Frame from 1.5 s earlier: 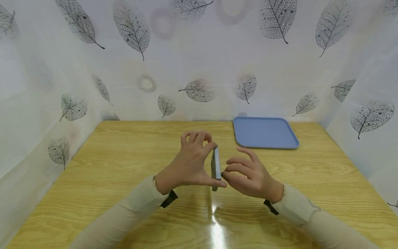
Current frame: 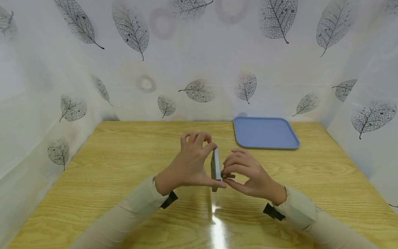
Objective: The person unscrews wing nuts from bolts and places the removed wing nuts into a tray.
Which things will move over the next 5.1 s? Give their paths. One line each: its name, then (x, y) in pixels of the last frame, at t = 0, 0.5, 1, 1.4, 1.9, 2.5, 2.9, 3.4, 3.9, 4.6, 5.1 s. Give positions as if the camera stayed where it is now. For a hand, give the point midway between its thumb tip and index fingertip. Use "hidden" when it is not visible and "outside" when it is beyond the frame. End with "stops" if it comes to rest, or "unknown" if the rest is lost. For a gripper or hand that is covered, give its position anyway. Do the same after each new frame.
right hand: (223, 179) (223, 180) (223, 170) (222, 177) (223, 178) (224, 174) (222, 175) (221, 177) (223, 180) (222, 176) (222, 179)

